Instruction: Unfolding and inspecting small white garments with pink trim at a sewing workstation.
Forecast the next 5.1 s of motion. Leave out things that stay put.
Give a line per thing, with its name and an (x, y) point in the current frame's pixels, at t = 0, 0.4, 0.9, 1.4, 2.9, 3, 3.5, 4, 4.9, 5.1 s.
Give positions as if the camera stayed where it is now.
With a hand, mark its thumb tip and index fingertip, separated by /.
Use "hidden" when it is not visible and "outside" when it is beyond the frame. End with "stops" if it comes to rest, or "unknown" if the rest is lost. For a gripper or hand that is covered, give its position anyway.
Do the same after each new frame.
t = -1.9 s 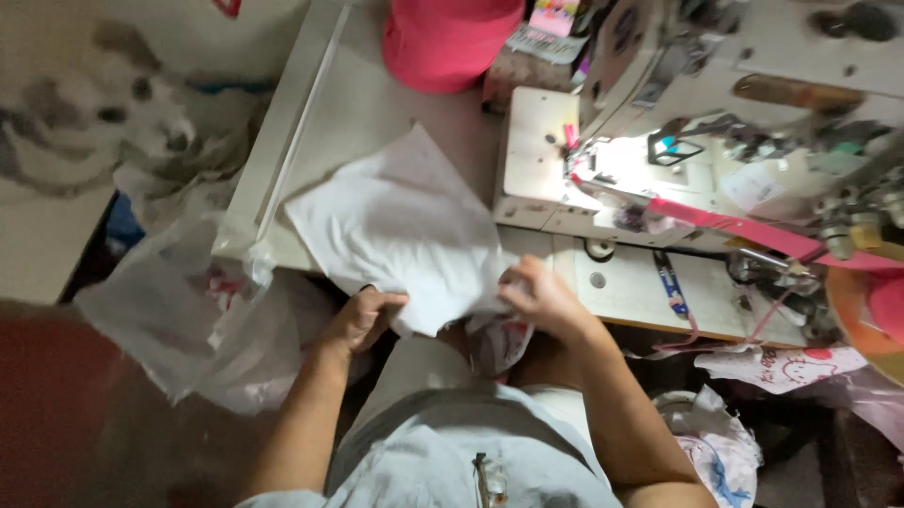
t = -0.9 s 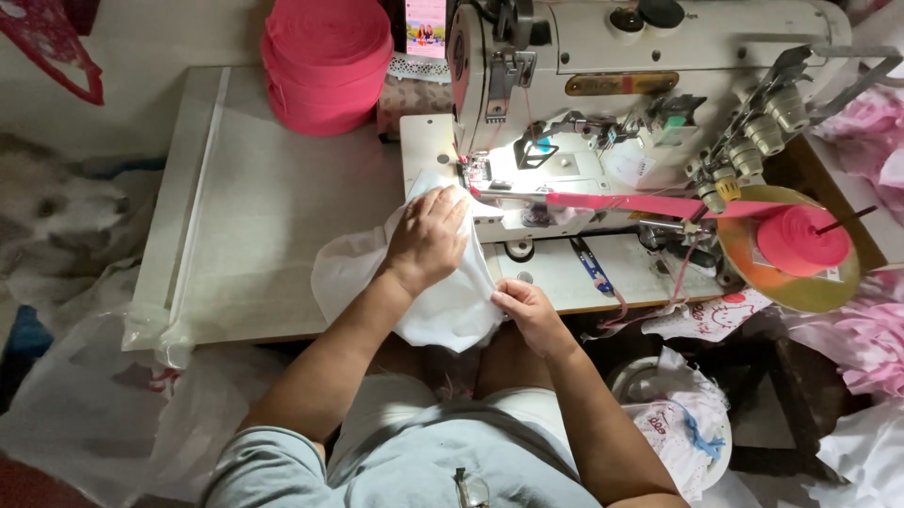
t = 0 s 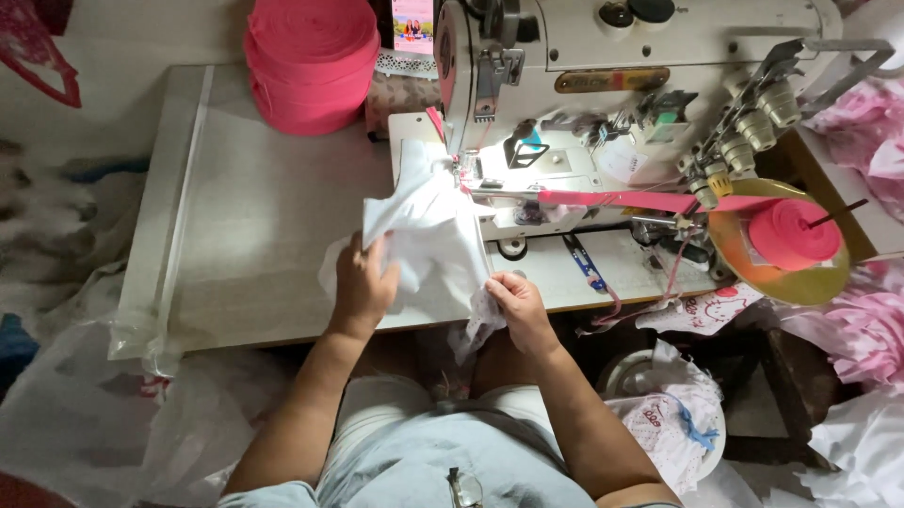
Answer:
white printed garment with pink trim: (431, 240) (442, 218) (430, 213) (444, 234) (415, 174) (412, 174) (407, 136) (386, 175) (435, 289) (446, 292)
left hand: (394, 264)/(391, 232) (405, 183)/(392, 153) (429, 300)/(445, 301) (423, 316)/(445, 317) (436, 209)/(441, 190) (438, 214)/(440, 194) (407, 154)/(424, 142) (383, 230)/(392, 227) (358, 361)/(358, 346) (430, 263)/(407, 253)
right hand: (490, 281)/(484, 287) (481, 265)/(474, 272) (481, 281)/(469, 235) (552, 241)/(542, 239) (474, 252)/(481, 225) (473, 242)/(481, 217) (467, 225)/(459, 209) (450, 257)/(439, 249) (480, 301)/(500, 303) (468, 312)/(485, 315)

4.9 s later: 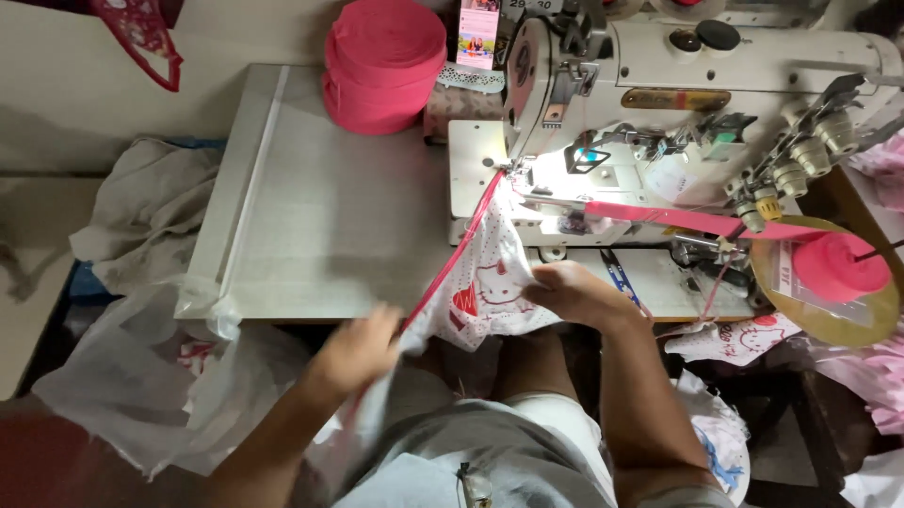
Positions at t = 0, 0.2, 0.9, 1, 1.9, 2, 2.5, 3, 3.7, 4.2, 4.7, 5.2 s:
white printed garment with pink trim: (477, 282) (488, 286) (494, 277) (492, 282) (484, 261) (484, 261) (494, 266) (486, 283) (483, 283) (486, 281) (490, 297) (489, 289)
blue thread snips: (619, 278) (619, 278) (619, 278) (619, 278) (460, 272) (452, 270) (498, 262) (516, 236) (506, 224) (557, 270) (598, 284) (598, 284)
left hand: (401, 340)/(400, 328) (477, 255)/(455, 244) (302, 239)/(309, 259) (329, 258)/(324, 276) (418, 283)/(424, 299) (420, 285)/(426, 302) (482, 265)/(473, 256) (449, 240)/(442, 258) (244, 273)/(258, 299) (126, 276)/(138, 295) (450, 341)/(457, 304) (391, 289)/(396, 269)
right hand: (525, 293)/(543, 298) (512, 303)/(527, 308) (560, 295)/(552, 296) (577, 273)/(576, 270) (461, 286)/(461, 260) (457, 284)/(453, 267) (498, 265)/(492, 265) (503, 244)/(513, 236) (498, 235)/(509, 223) (543, 275)/(559, 270) (536, 293)/(533, 291) (529, 295)/(554, 293)

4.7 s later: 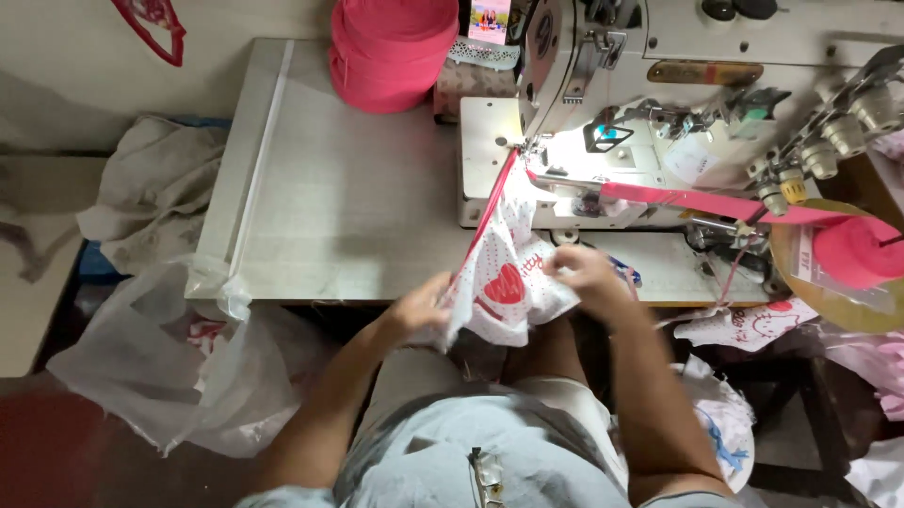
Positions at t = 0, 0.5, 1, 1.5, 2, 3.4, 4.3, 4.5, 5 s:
white printed garment with pink trim: (501, 275) (499, 268) (370, 192) (423, 220) (440, 241) (512, 212) (530, 198) (526, 193) (519, 189)
left hand: (460, 319)/(468, 282) (402, 267)/(407, 246) (359, 222)/(385, 210) (399, 183)/(399, 200) (381, 168)/(383, 177) (508, 199)/(520, 186) (512, 196)/(509, 172) (495, 162)/(493, 140) (489, 220)/(489, 223)
right hand: (548, 272)/(545, 270) (540, 275)/(565, 273) (394, 167)/(374, 151) (409, 274)/(431, 257) (484, 371)/(488, 369) (507, 233)/(518, 183) (549, 233)/(549, 242) (544, 236)/(546, 242) (546, 248)/(550, 257)

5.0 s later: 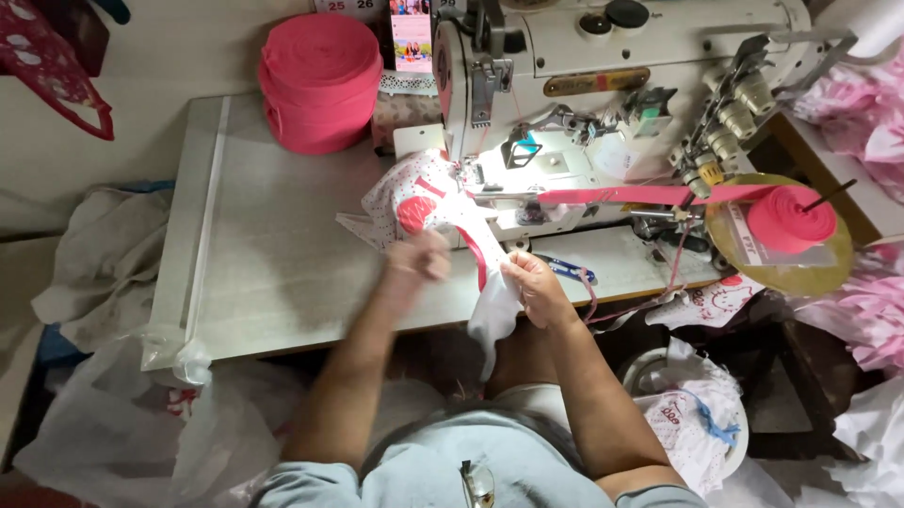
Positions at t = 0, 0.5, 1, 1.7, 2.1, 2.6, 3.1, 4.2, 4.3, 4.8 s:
blue thread snips: (569, 270) (568, 263) (469, 200) (502, 246) (502, 245) (495, 239) (480, 205) (510, 235) (495, 252) (456, 259)
left hand: (436, 246)/(437, 248) (369, 241)/(378, 262) (407, 242)/(421, 260) (448, 223)/(444, 206) (452, 211)/(455, 213) (430, 196)/(436, 203) (438, 202)/(439, 203) (417, 305)/(417, 309) stops
right hand: (498, 264)/(503, 272) (556, 270)/(554, 264) (474, 213)/(478, 191) (482, 250)/(487, 258) (483, 253)/(489, 259) (486, 243)/(494, 243) (486, 221)/(491, 203) (499, 245)/(499, 239) (486, 254)/(486, 242) (461, 263)/(454, 249)

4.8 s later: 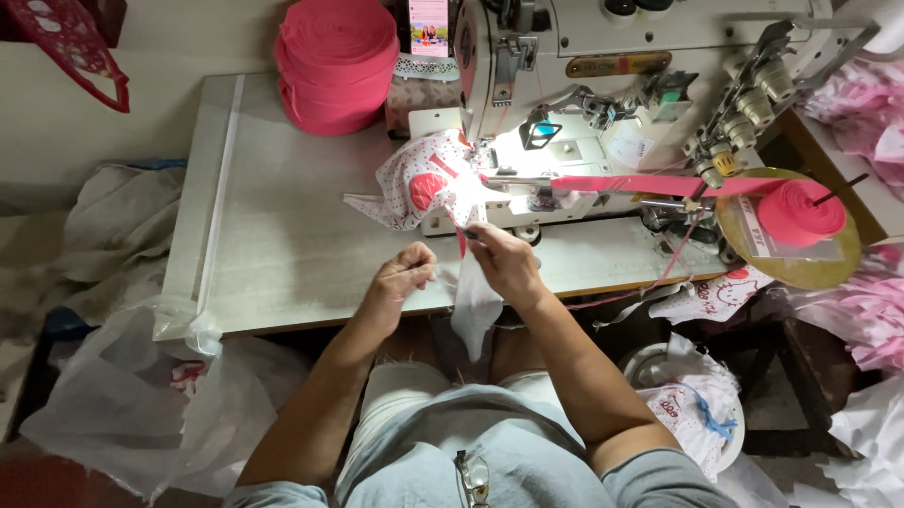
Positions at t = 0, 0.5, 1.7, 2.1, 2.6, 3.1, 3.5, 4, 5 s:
white printed garment with pink trim: (444, 200) (444, 200) (463, 203) (466, 218) (465, 222) (456, 244) (456, 238) (447, 224) (420, 179)
blue thread snips: (470, 236) (570, 261) stops
left hand: (431, 275)/(430, 281) (406, 257)/(413, 256) (443, 176)/(441, 153) (438, 148)/(438, 126) (465, 262)/(454, 226) (431, 279)/(450, 259) (425, 281)/(445, 267) (411, 230)/(433, 224) (391, 113)/(392, 90)
right hand: (474, 241)/(468, 227) (507, 230)/(500, 231) (490, 285)/(488, 291) (483, 246)/(479, 248) (478, 238)/(478, 229) (489, 236)/(498, 229) (503, 246)/(503, 233) (501, 223)/(495, 210) (472, 266)/(464, 256)

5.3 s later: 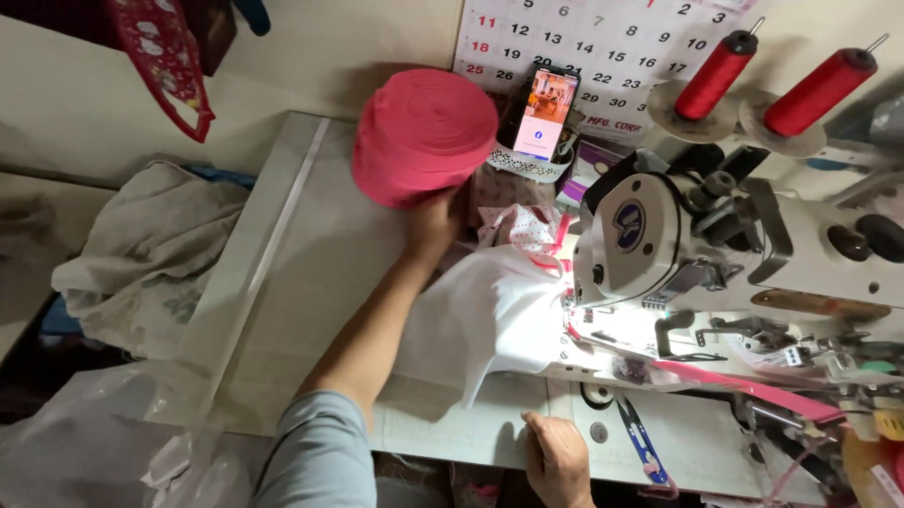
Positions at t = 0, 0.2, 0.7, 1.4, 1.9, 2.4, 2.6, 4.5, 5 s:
stack of pink trim rolls: (424, 137) (400, 133) (383, 131) (383, 131) (383, 131) (383, 131) (383, 131) hidden hidden
white lacy basket with smartphone: (540, 138) (540, 138) (540, 138) (533, 135) (500, 132) (512, 109) (512, 109) hidden hidden
left hand: (451, 211)/(461, 186) (407, 211)/(415, 193) (479, 186)/(459, 169) (478, 167)/(471, 155) (456, 179)/(444, 151) (521, 137)/(536, 107) (516, 134)/(534, 105) unknown
right hand: (529, 430)/(523, 417) (528, 429)/(524, 418) (524, 440)/(523, 425) (518, 455)/(516, 427) (530, 435)/(520, 423) (515, 447)/(515, 430) (506, 450)/(503, 429) outside outside

